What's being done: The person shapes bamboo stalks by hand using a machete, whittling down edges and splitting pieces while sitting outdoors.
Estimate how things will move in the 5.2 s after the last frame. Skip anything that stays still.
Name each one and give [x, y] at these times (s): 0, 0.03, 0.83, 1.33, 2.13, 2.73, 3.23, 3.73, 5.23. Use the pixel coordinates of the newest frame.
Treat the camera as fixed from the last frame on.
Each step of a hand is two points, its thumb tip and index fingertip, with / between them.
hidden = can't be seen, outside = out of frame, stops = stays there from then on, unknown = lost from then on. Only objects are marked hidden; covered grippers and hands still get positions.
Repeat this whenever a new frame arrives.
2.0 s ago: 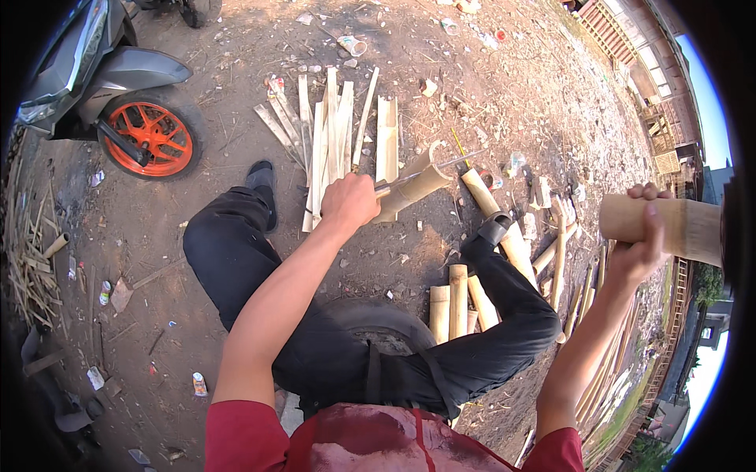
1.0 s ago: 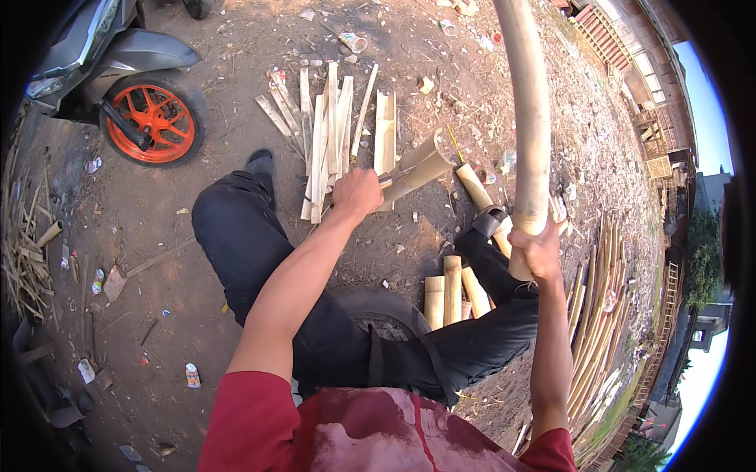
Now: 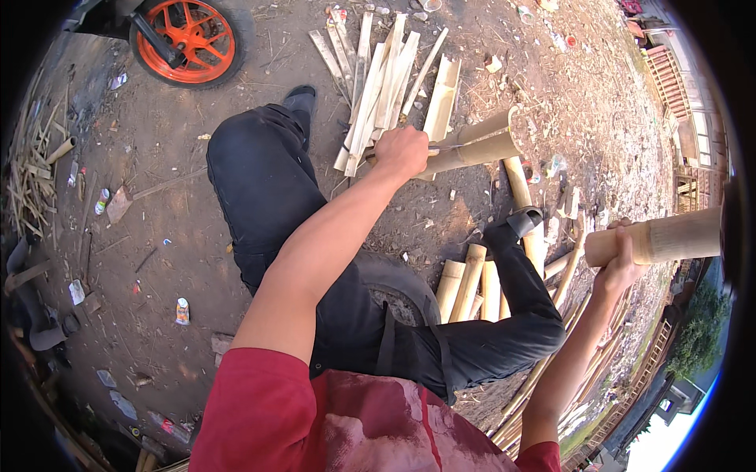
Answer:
machete with wooden handle: [446, 147] [449, 149] [451, 161] [436, 161] [428, 162] [424, 166] [426, 169] [416, 166] [396, 175]
thick bamboo club: [697, 234] [686, 234] [478, 215] [621, 228] [467, 216] [460, 214] [509, 194] [483, 201] [482, 220]
split bamboo section: [470, 145] [475, 145] [483, 153] [476, 150] [466, 156] [465, 154] [477, 149] [458, 123] [437, 152]
left hand: [417, 161]/[416, 154] [421, 161]/[419, 155] [428, 166]/[427, 161] [420, 167]/[418, 162] [411, 165]/[407, 157] [409, 168]/[408, 164] [411, 172]/[409, 169] [401, 169]/[398, 164] [389, 184]/[384, 177]
right hand: [600, 238]/[606, 224] [566, 239]/[574, 225] [455, 265]/[462, 262] [510, 252]/[517, 249] [454, 262]/[462, 260] [445, 267]/[450, 265] [468, 259]/[475, 256] [465, 267]/[466, 266] [459, 271]/[461, 266]

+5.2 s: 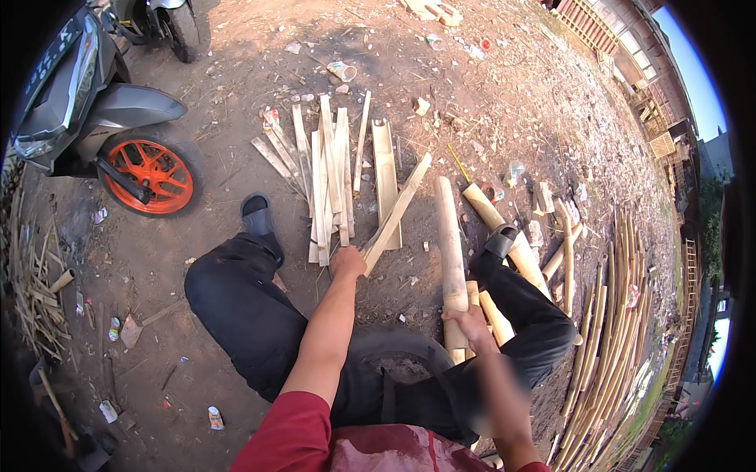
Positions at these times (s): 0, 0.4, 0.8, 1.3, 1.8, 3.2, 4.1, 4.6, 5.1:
machete with wooden handle: [364, 251] [371, 246] [370, 245] [345, 212] [351, 138] [413, 154] [437, 221] stops
thick bamboo club: [452, 262] [460, 228] [422, 268] [459, 272] stops
split bamboo slat: hidden [404, 211] [409, 238] [412, 249] stops
half-round bamboo section: [386, 183] [386, 183] [386, 183] [386, 183] [401, 177] [391, 200] [437, 184] [441, 176] [444, 171]
left hand: [361, 262]/[355, 257] [361, 266]/[356, 262] [364, 267]/[356, 262] [341, 245]/[335, 252] [327, 190]/[316, 191] [359, 198]/[346, 197] [365, 249]/[357, 240] stops
right hand: [447, 316]/[450, 310] [447, 311]/[462, 299] [435, 330]/[453, 318] [433, 311]/[437, 310] [382, 255]/[398, 243] [388, 244]/[391, 234] [404, 236]/[409, 224] [405, 240]/[409, 229] [407, 244]/[414, 228]

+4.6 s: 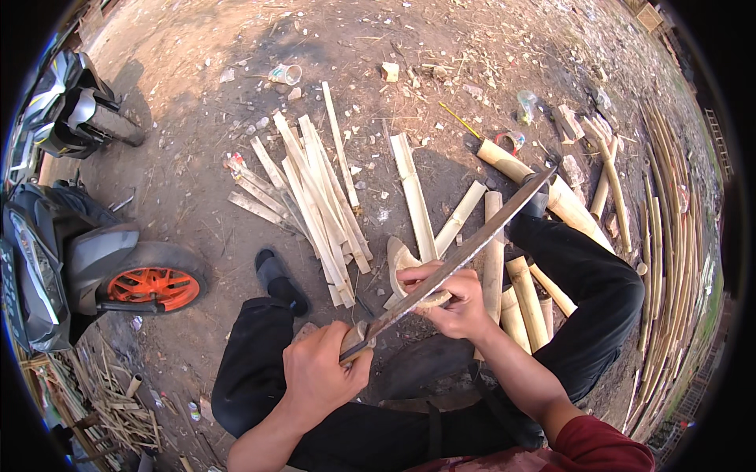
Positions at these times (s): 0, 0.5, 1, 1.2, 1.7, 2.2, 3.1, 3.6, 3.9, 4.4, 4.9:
machete with wooden handle: [444, 271] [450, 269] [458, 260] [451, 260] [432, 232] [430, 218] [415, 226] [426, 222] [408, 234] [388, 237] [411, 221]
thick bamboo club: [493, 269] [493, 269] [495, 276] [492, 277] [514, 230] hidden [506, 178] [664, 88] [550, 57] [490, 104] [482, 168]
half-round bamboo section: [408, 274] [409, 270] [420, 265] [421, 271] [414, 271] [416, 261] [425, 231] [418, 250] [413, 249] [410, 236] [415, 232]
left hand: [362, 345]/[349, 342] [365, 346]/[349, 345] [368, 345]/[352, 340] [363, 343]/[347, 341] [376, 307]/[352, 298] [382, 285]/[363, 276] [389, 258]/[381, 255] [385, 272]/[371, 264] [382, 272]/[364, 265] [376, 265]/[359, 260] [380, 258]/[365, 251]
right hand: [407, 308]/[408, 292] [411, 312]/[413, 289] [477, 291]/[515, 280] [478, 294]/[522, 284] [491, 300]/[490, 297] unknown

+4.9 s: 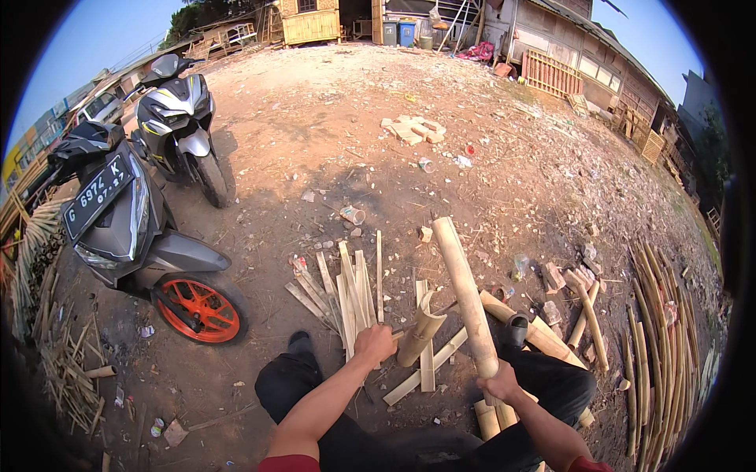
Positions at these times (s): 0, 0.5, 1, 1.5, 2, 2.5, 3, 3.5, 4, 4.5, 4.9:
machete with wooden handle: [418, 323] [438, 312] [433, 320] [415, 322] [423, 329] [407, 341] [409, 343] [402, 346] [402, 350] [411, 346] [410, 343]
thick bamboo club: [467, 295] [710, 138] [549, 188] [467, 323] [703, 237] [606, 197] [461, 333] [619, 268] [561, 261] [470, 348] [563, 262]
half-round bamboo section: [419, 333] [430, 329] [433, 324] [424, 323] [431, 326] [417, 333] [425, 328] [418, 330] [418, 332] [434, 321] [434, 310]
left hand: [394, 343]/[385, 339] [406, 339]/[398, 334] [408, 342]/[401, 338] [398, 342]/[392, 338] [404, 347]/[397, 344] [392, 356]/[383, 353] [394, 357]/[388, 352] [389, 359]/[383, 354] [383, 361]/[380, 359] [396, 357]/[393, 355] [400, 355]/[396, 353]
right hand: [478, 384]/[484, 371] [707, 123]/[700, 103] [534, 328]/[540, 309] [481, 397]/[490, 382] [602, 292]/[613, 257] [570, 321]/[574, 302] [473, 407]/[480, 395] [508, 353]/[519, 333] [509, 359]/[518, 345] [471, 405]/[475, 397] [491, 368]/[497, 359]

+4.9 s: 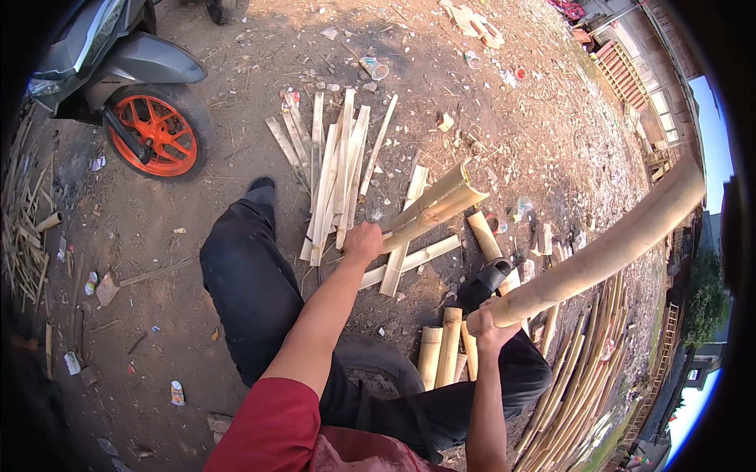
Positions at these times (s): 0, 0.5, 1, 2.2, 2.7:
machete with wooden handle: [393, 235] [394, 236] [383, 257] hidden [338, 201]
thick bamboo club: [602, 254] [556, 215] [452, 284] [436, 281] [436, 281]
half-round bamboo section: [431, 209] [441, 213] [400, 262] [301, 225] [299, 226]
wide bamboo slat: hidden hidden [420, 289] [350, 332] [344, 306]
left hand: [377, 245]/[373, 240] [379, 246]/[377, 241] [370, 257]/[368, 254] [368, 260]/[363, 256] [325, 226]/[317, 223]
right hand: [478, 314]/[487, 306] [494, 301]/[501, 293] [440, 348]/[445, 341] [362, 250]/[385, 229] [345, 302]/[330, 301]

